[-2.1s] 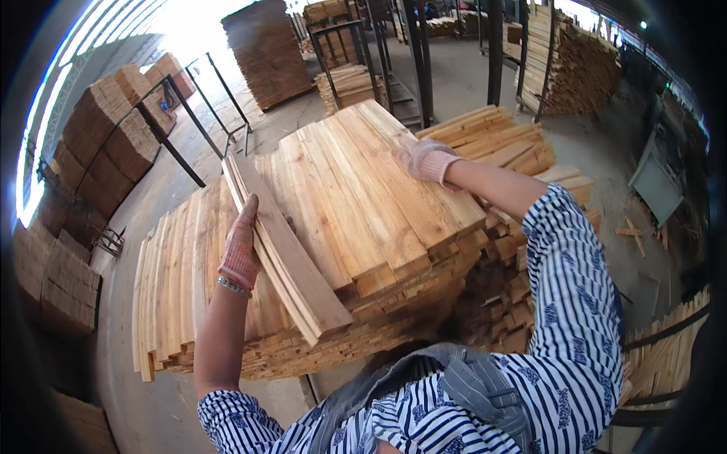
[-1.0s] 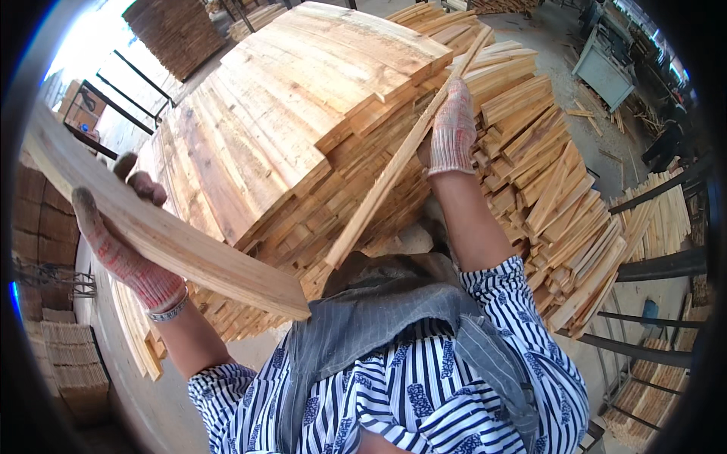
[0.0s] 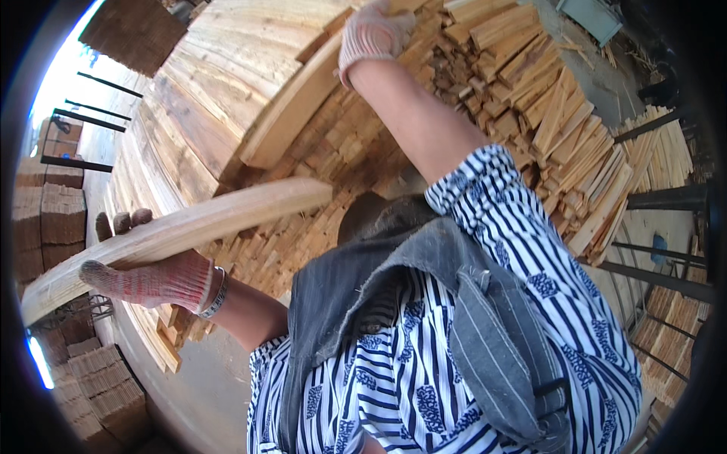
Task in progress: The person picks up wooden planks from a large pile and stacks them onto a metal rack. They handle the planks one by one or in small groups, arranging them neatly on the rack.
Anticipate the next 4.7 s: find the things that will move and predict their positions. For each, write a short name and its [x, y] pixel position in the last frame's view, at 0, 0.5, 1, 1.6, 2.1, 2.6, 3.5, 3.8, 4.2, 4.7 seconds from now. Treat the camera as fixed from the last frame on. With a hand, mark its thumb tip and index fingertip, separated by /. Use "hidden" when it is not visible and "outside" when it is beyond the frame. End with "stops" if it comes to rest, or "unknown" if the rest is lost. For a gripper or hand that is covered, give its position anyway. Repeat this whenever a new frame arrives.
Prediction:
bundle of wooden planks: [170, 235] [196, 354] [209, 293] [206, 302] [147, 216] [187, 104] [190, 106] [187, 111] [184, 119] [190, 117]
narrow wooden plank: [324, 68] [421, 13] outside outside [124, 223] hidden hidden hidden hidden hidden
long pale wooden slat: hidden [116, 318] [116, 318] [116, 318] [116, 318] [126, 298] [126, 308] [118, 286] [132, 302] [132, 302]
left hand: [80, 272]/[101, 226] [161, 386]/[165, 348] [175, 328]/[198, 329] [175, 336]/[191, 333] [111, 241]/[128, 235] [145, 347]/[156, 341] [126, 346]/[130, 350] [130, 310]/[137, 323] [116, 214]/[113, 222] [108, 201]/[109, 202]
right hand: [383, 3]/[406, 21] outside outside [288, 3]/outside [159, 243]/[127, 217] [217, 92]/[177, 93] [212, 105]/[178, 102] [213, 108]/[184, 102] [213, 114]/[182, 109] [218, 123]/[184, 119]

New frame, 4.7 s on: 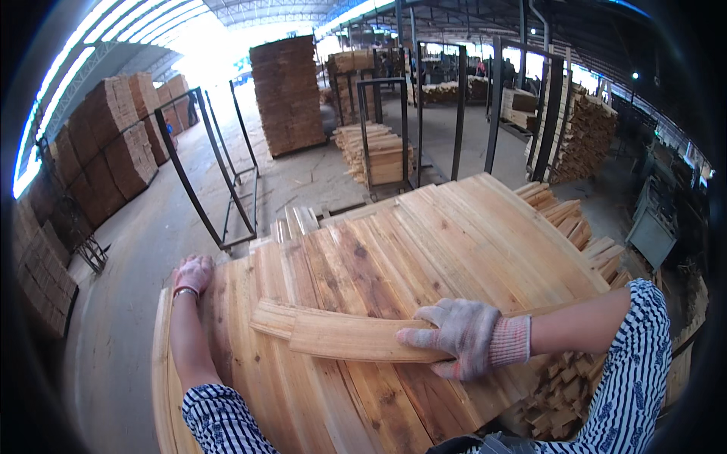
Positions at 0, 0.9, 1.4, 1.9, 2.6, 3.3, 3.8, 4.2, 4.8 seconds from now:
bundle of wooden planks: [409, 339] [418, 317] [413, 319] [420, 326] [572, 397] [602, 367] [607, 384] [602, 391] [602, 400]
left hand: [207, 263]/[205, 261] [248, 442]/[215, 408] [192, 434]/[171, 443] [210, 445]/[191, 441] [408, 433]/[394, 422] outside/[538, 424] [615, 388]/[607, 371] [615, 379]/[603, 377] [613, 394]/[600, 390]
right hand: [437, 370]/[401, 336] [453, 327]/[415, 299] [441, 329]/[407, 298] [431, 342]/[400, 310] [567, 404]/[577, 340] [594, 405]/[600, 354] [591, 426]/[595, 408] outside [612, 449]/outside

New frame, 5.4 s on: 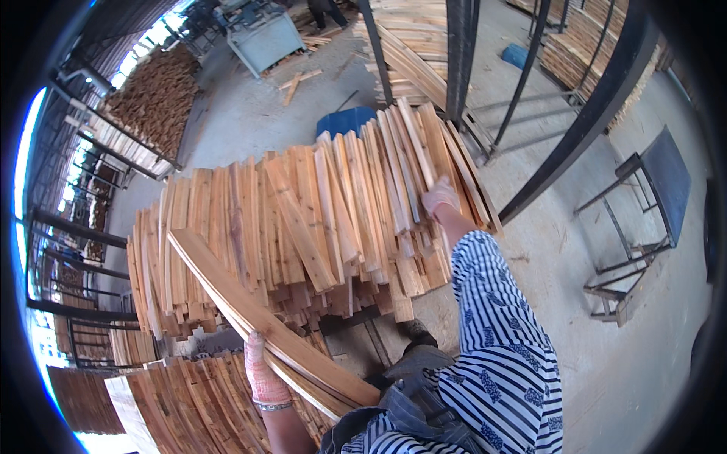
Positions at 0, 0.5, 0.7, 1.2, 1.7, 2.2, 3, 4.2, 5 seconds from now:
bundle of wooden planks: [264, 329] [277, 312] [293, 332] [172, 453] hidden hidden hidden hidden hidden
small bunch of wooden planks: [440, 165] [359, 254] [260, 313] [136, 425] hidden hidden outside [153, 448] [144, 443]
left hand: [251, 335]/[262, 322] [247, 310]/[267, 287] [264, 338]/[274, 305] outside/[145, 452] unknown
right hand: [428, 194]/[441, 185] [393, 278]/[385, 263] [330, 359]/[315, 295] outside/[152, 425] unknown

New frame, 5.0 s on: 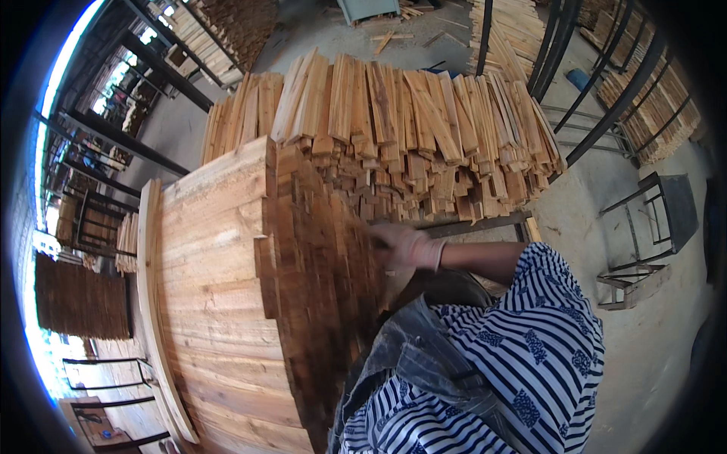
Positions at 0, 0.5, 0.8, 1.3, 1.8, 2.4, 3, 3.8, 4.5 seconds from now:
bundle of wooden planks: hidden [313, 94] [308, 89] [322, 89] [377, 147] [298, 122] [309, 105] [123, 331] outside
small bunch of wooden planks: hidden hidden hidden hidden [351, 80] [350, 86] [381, 73] [134, 276] [158, 305]
left hand: [167, 428]/[158, 427] [330, 385]/[315, 345] [362, 282]/[348, 280] [359, 261]/[344, 253] [369, 155]/[380, 156] [343, 167]/[339, 161] [368, 118]/[350, 118] unknown
right hand: [385, 258]/[377, 237] [312, 123]/[328, 120] [286, 108]/[318, 100] [318, 96]/[335, 91] [405, 161]/[393, 158] [345, 98]/[360, 99] [410, 93]/[399, 89] [70, 311]/[31, 230] [185, 274]/[128, 286]

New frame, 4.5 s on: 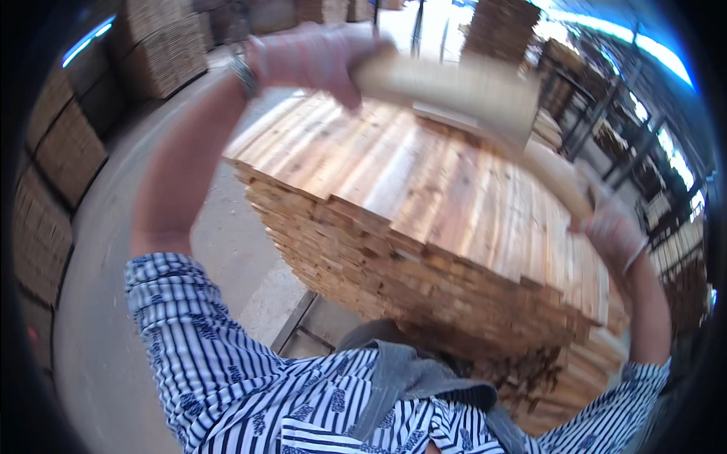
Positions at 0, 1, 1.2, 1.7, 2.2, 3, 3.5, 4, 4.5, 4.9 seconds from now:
bundle of wooden planks: [420, 85] [328, 167] [338, 166] [381, 173] [403, 197] hidden hidden hidden hidden hidden
small bunch of wooden planks: [551, 176] [542, 238] [518, 241] [513, 235] [533, 236] hidden hidden hidden hidden hidden
left hand: [351, 105]/[378, 67] [317, 186]/[336, 154] [316, 185]/[338, 150] [344, 187]/[367, 135] [407, 387]/[447, 378] outside outside outside outside outside
right hand: [572, 223]/[576, 161] [561, 268]/[551, 213] [543, 270]/[530, 217] [542, 271]/[547, 211] unknown

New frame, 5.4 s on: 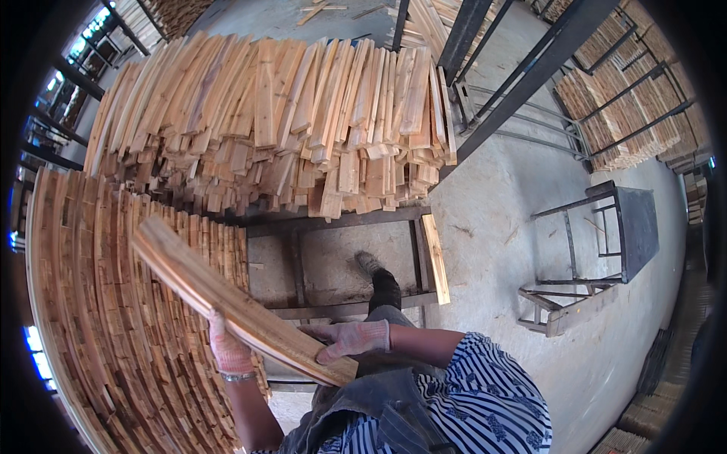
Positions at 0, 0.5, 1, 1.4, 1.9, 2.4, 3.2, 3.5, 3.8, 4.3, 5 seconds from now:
bundle of wooden planks: [239, 312] [278, 324] [297, 298] [299, 298] [317, 267] [345, 274] [427, 272] [416, 258] [417, 261] [409, 254] [409, 254]
pale wooden plank: [436, 259] [436, 259] [439, 261] [434, 266] [382, 246] [363, 268] hidden hidden hidden hidden hidden
left hand: [217, 312]/[227, 289] [298, 328]/[286, 323] [328, 306]/[315, 299] [327, 309]/[314, 303] [355, 298]/[346, 285] [366, 297]/[367, 286] [362, 366]/[351, 351] [359, 355]/[351, 341] [365, 361]/[352, 345] [368, 380]/[364, 380] [417, 380]/[423, 373]
right hand: [317, 359]/[301, 330] [423, 283]/[437, 274] [432, 267]/[452, 256] [426, 269]/[441, 260] [387, 283]/[385, 261] [379, 299]/[359, 290] [428, 275]/[430, 269] [416, 260]/[417, 256] [417, 263]/[430, 255] [417, 325]/[423, 322] [404, 297]/[407, 280]

